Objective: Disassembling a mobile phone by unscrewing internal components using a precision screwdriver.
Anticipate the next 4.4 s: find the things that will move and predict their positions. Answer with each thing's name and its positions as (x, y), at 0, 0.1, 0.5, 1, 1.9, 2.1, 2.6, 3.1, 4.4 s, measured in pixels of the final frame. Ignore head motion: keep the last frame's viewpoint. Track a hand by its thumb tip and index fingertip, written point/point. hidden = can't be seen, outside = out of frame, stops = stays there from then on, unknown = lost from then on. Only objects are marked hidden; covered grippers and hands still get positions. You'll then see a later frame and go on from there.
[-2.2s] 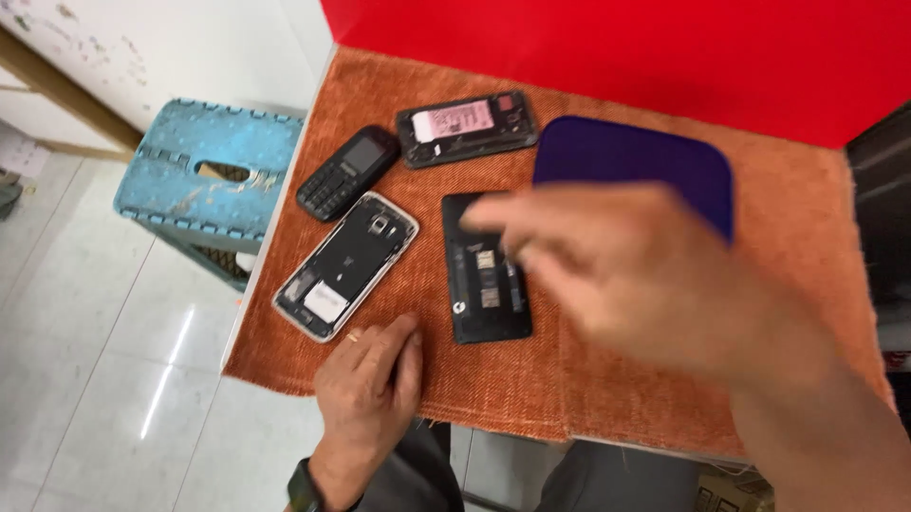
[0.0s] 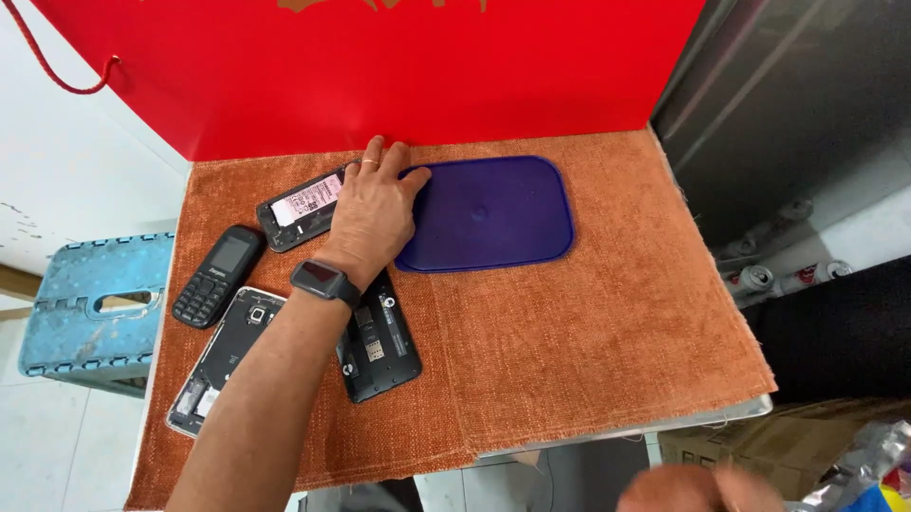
gold precision screwdriver: hidden (638, 472) (633, 416) (560, 397) (484, 371) (479, 373) (466, 383) (438, 398) (410, 413)
black smartphone with exposed SIM slots: (374, 336) (374, 336) (374, 336) (374, 336) (390, 319) (386, 328) (378, 344) stops
left hand: (400, 191)/(427, 178) (400, 196)/(429, 182) (265, 321)/(285, 314) (350, 401)/(338, 355) (362, 303)/(349, 251) (355, 319)/(346, 259) (374, 431)/(346, 370) stops

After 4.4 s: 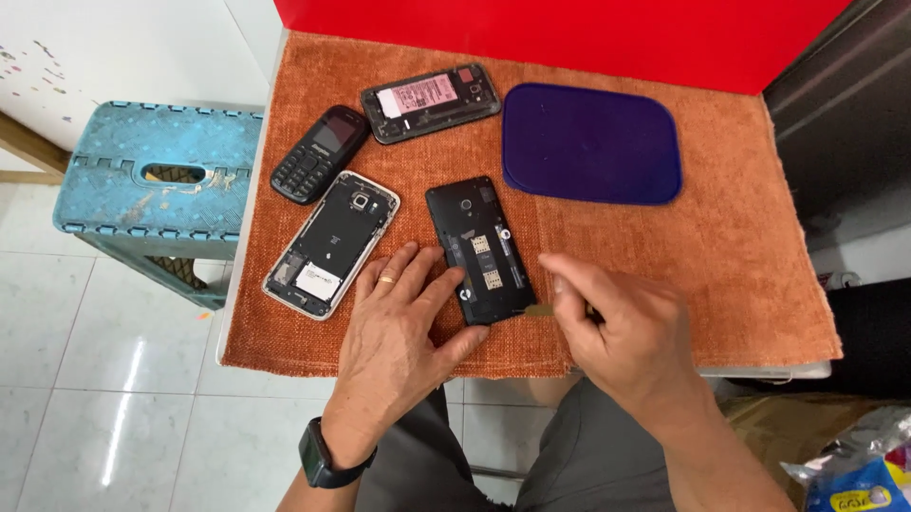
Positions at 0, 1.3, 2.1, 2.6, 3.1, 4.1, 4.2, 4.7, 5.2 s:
gold precision screwdriver: (549, 310) hidden hidden (514, 306) (516, 309) hidden hidden hidden hidden
right hand: (573, 272)/(550, 259) (530, 299)/(492, 269) (518, 295)/(498, 260) (524, 309)/(480, 279) (531, 314)/(480, 281) (532, 302)/(483, 274) (528, 309)/(465, 270) (530, 299)/(485, 266) (522, 294)/(497, 258)

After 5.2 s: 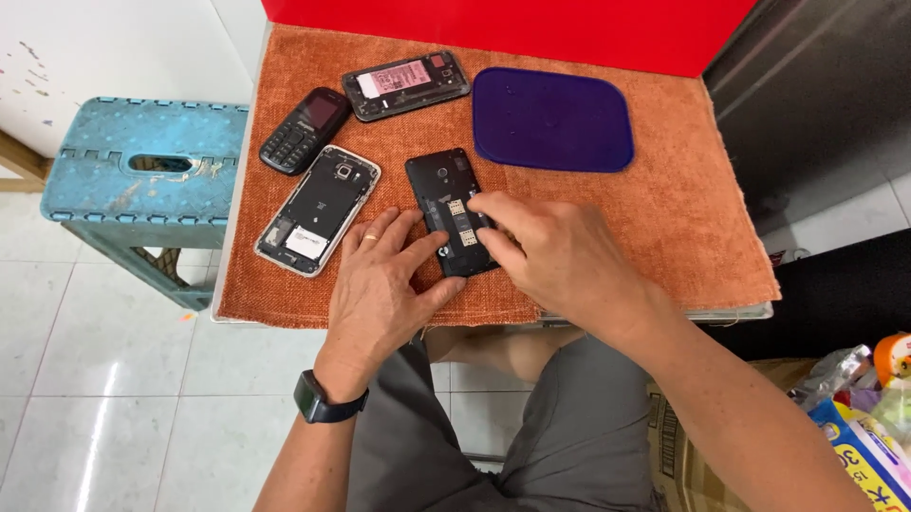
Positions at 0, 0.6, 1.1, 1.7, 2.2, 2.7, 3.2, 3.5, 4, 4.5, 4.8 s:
right hand: (490, 230)/(466, 200) (497, 233)/(472, 202) (497, 237)/(460, 204) (503, 240)/(461, 185) (498, 228)/(476, 193) (505, 245)/(456, 208) (505, 232)/(471, 212) (502, 227)/(477, 205) (497, 248)/(443, 217) (500, 231)/(476, 201) (498, 230)/(475, 198)

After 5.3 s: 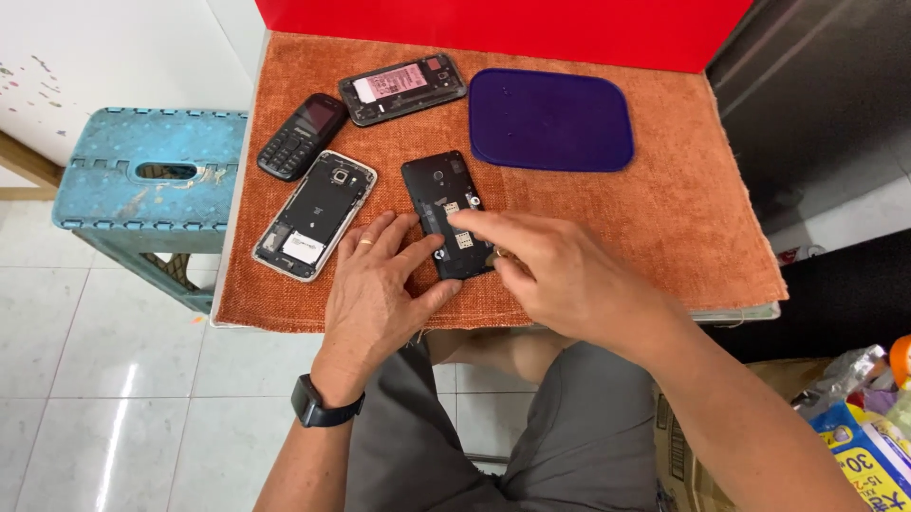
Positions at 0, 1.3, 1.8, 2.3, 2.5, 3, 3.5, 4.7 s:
right hand: (498, 251)/(445, 208) (492, 252)/(441, 216) (491, 236)/(466, 204) (492, 246)/(456, 204) (483, 233)/(466, 203) (486, 240)/(455, 206) (494, 236)/(447, 198) (496, 259)/(439, 230)

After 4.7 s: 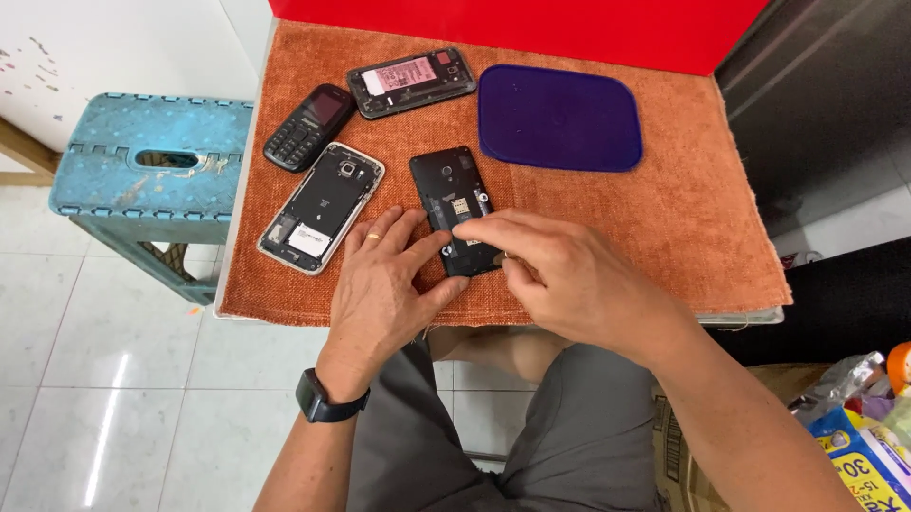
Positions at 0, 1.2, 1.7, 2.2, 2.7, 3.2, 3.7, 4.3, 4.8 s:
gold precision screwdriver: (503, 257) (514, 249) (516, 243) (502, 247) (500, 248) (499, 249) (504, 250) (509, 252) (516, 255)
left hand: (466, 284)/(450, 238) (468, 286)/(453, 240) (465, 281)/(449, 233) (465, 280)/(449, 232) (466, 281)/(450, 234) (468, 285)/(452, 239) (468, 284)/(452, 239) (462, 298)/(456, 267) unknown
right hand: (510, 257)/(454, 225) (512, 250)/(476, 201) (516, 243)/(479, 204) (508, 248)/(468, 211) (505, 246)/(477, 214) (510, 247)/(463, 219) (507, 241)/(477, 208) (516, 238)/(484, 199) (520, 241)/(497, 198)

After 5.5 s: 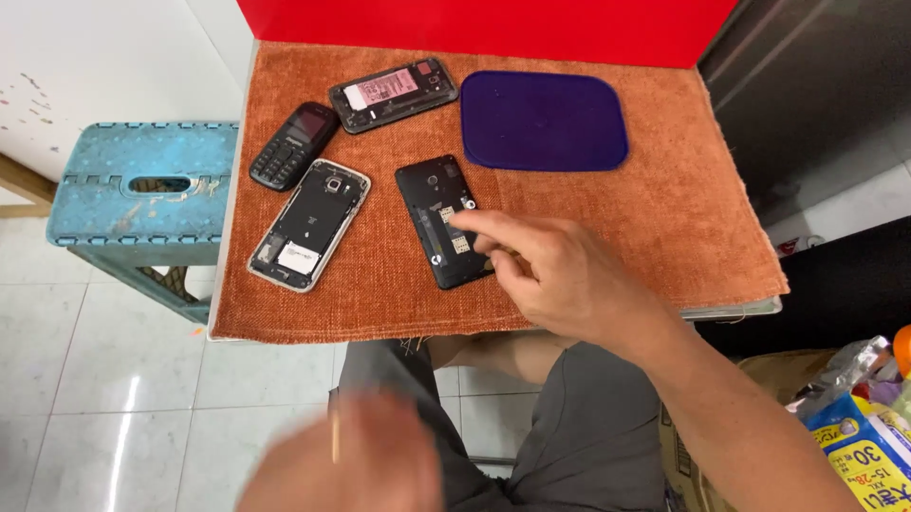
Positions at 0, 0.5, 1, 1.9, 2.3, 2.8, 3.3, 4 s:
left hand: (420, 440)/(408, 427) (471, 303)/(453, 231) (467, 293)/(450, 242) stops
right hand: (499, 254)/(456, 215) (494, 235)/(459, 203) (495, 260)/(455, 223) (493, 258)/(446, 222) (485, 238)/(461, 205) (483, 239)/(460, 207) (487, 240)/(444, 206) (488, 255)/(435, 214)

